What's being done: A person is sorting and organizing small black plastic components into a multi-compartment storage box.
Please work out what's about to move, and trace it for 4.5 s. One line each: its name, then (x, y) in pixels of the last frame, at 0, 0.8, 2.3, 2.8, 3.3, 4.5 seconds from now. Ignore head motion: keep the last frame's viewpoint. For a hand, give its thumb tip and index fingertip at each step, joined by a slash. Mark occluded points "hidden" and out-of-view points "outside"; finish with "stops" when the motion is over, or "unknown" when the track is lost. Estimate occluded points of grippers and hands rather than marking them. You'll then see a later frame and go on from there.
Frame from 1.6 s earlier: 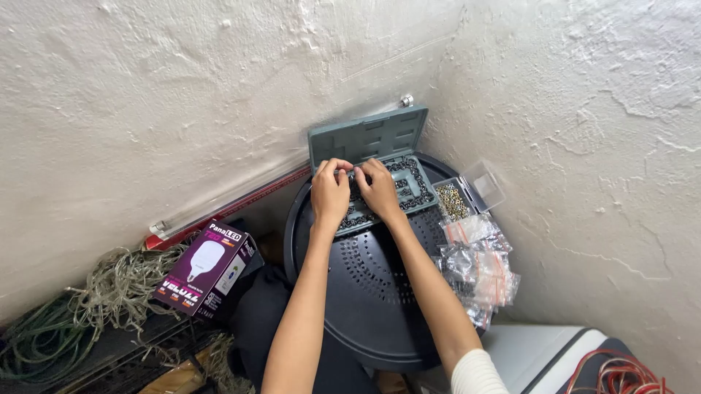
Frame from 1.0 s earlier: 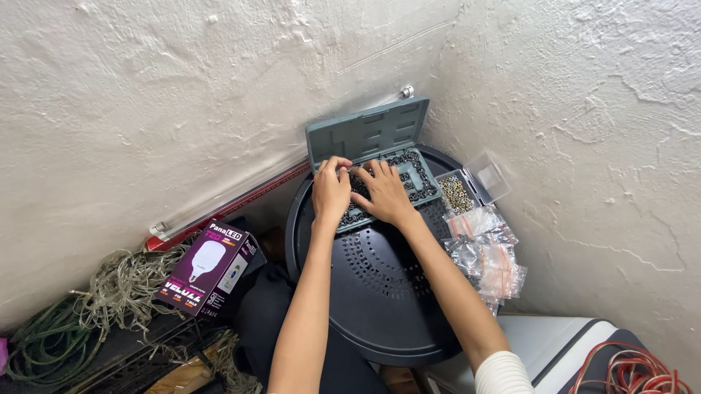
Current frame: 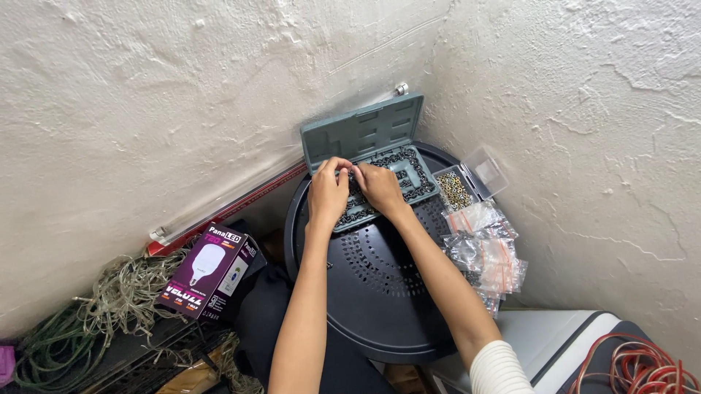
handful of small black screws: (363, 178) (381, 162) (345, 232) (326, 260) (320, 265) (320, 265)
left hand: (343, 170)/(351, 168) (341, 164)/(348, 158) (338, 169)/(340, 164) (335, 172)/(337, 167) (320, 220)/(321, 227) (318, 226)/(319, 230)
right hand: (353, 168)/(362, 179) (397, 138)/(383, 146) (360, 205)/(351, 233) (347, 213)/(340, 245) (353, 214)/(332, 219) (328, 257)/(327, 254)

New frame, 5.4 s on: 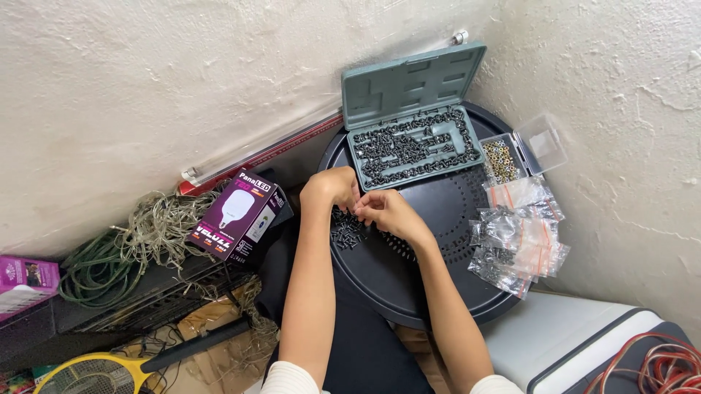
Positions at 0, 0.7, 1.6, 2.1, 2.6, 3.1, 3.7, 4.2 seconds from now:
single small black screw: (355, 209) (362, 202) (438, 186) (441, 194) stops
left hand: (353, 214)/(354, 209) (357, 209)/(359, 203) (435, 191)/(431, 187) (438, 193)/(432, 185) (435, 195)/(431, 184) (431, 195)/(429, 187) (428, 192)/(432, 185) (426, 187)/(433, 183)
right hand: (358, 214)/(356, 214) (363, 205)/(361, 202) (439, 187)/(441, 179) (444, 194)/(446, 191) (446, 198)/(452, 197) (444, 197)/(448, 197) (446, 195)/(443, 191) (450, 192)/(447, 189)

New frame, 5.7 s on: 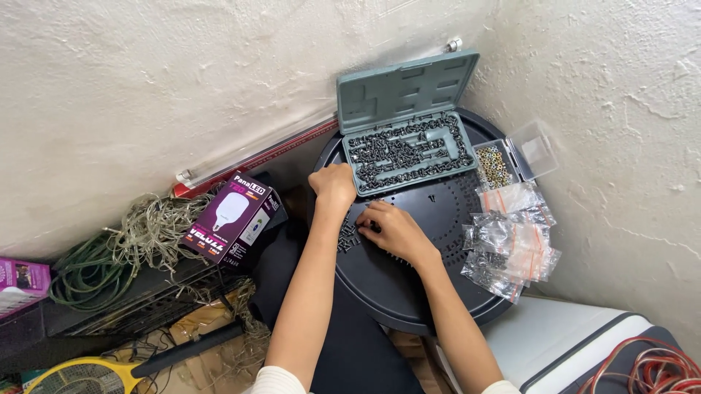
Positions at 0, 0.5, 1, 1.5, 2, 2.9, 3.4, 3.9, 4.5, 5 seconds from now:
left hand: (339, 192)/(344, 190) (334, 194)/(340, 191) (342, 197)/(347, 193) (352, 188)/(350, 188) (413, 206)/(414, 206) (413, 205)/(415, 194) (411, 207)/(415, 192) (410, 207)/(412, 193) (344, 197)/(340, 193) (340, 200)/(339, 197)
right hand: (361, 229)/(363, 227) (364, 225)/(365, 224) (365, 224)/(367, 223) (370, 215)/(372, 214) (439, 184)/(439, 181) (440, 201)/(435, 193) (437, 202)/(430, 194) (441, 206)/(431, 196) (401, 207)/(397, 201) (369, 217)/(367, 210)

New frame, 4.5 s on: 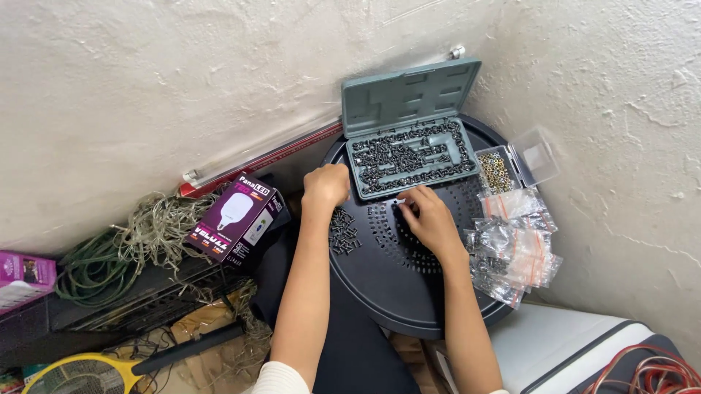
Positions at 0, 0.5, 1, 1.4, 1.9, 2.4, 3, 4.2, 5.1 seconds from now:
left hand: (347, 197)/(343, 194) (343, 200)/(342, 197) (343, 203)/(343, 197) (344, 201)/(346, 196) (352, 202)/(353, 210) (402, 206)/(394, 209) (411, 212)/(408, 205) (412, 214)/(412, 204) (413, 214)/(413, 202)
right hand: (403, 207)/(398, 202) (371, 217)/(369, 210) (356, 220)/(350, 216) (354, 219)/(354, 216) (359, 219)/(361, 217) (424, 190)/(425, 188) (433, 213)/(432, 211) (439, 208)/(442, 206) (438, 215)/(442, 201)

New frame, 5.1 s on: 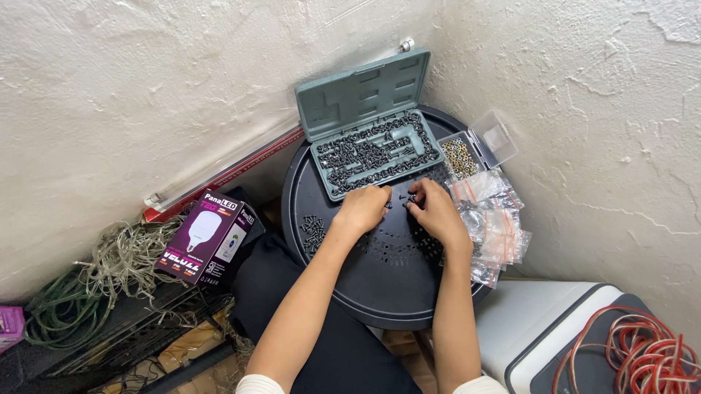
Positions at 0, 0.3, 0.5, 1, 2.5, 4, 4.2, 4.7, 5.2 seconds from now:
left hand: (385, 210)/(385, 199) (384, 209)/(380, 202) (384, 210)/(382, 200) (326, 193)/(323, 199) (326, 197)/(320, 199) (377, 198)/(375, 201) (382, 201)/(376, 195) (382, 200)/(379, 184) (381, 198)/(391, 186)
right hand: (409, 208)/(412, 194) (406, 205)/(409, 195) (404, 206)/(404, 195) (395, 195)/(396, 184) (311, 236)/(313, 235) (387, 197)/(392, 192) (402, 194)/(409, 192) (414, 196)/(417, 191) (407, 212)/(404, 194)

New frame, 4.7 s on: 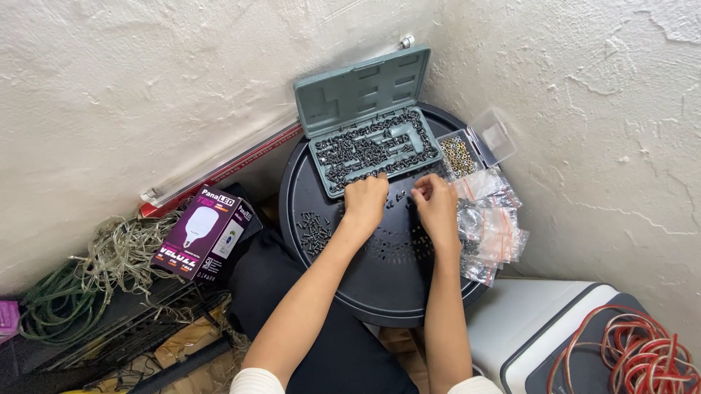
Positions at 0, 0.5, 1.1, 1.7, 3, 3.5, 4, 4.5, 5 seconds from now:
left hand: (379, 197)/(377, 181) (379, 195)/(389, 183) (375, 197)/(384, 187) (379, 196)/(386, 192) (351, 190)/(353, 196) (315, 196)/(316, 199) (318, 192)/(323, 194) (322, 192)/(327, 196) (327, 179)/(325, 183)
right hand: (412, 193)/(415, 188) (404, 209)/(402, 192) (408, 202)/(407, 197) (403, 202)/(399, 194) (380, 196)/(379, 193) (330, 226)/(330, 228) (328, 231)/(329, 232) (330, 234)/(334, 232) (341, 227)/(340, 224)

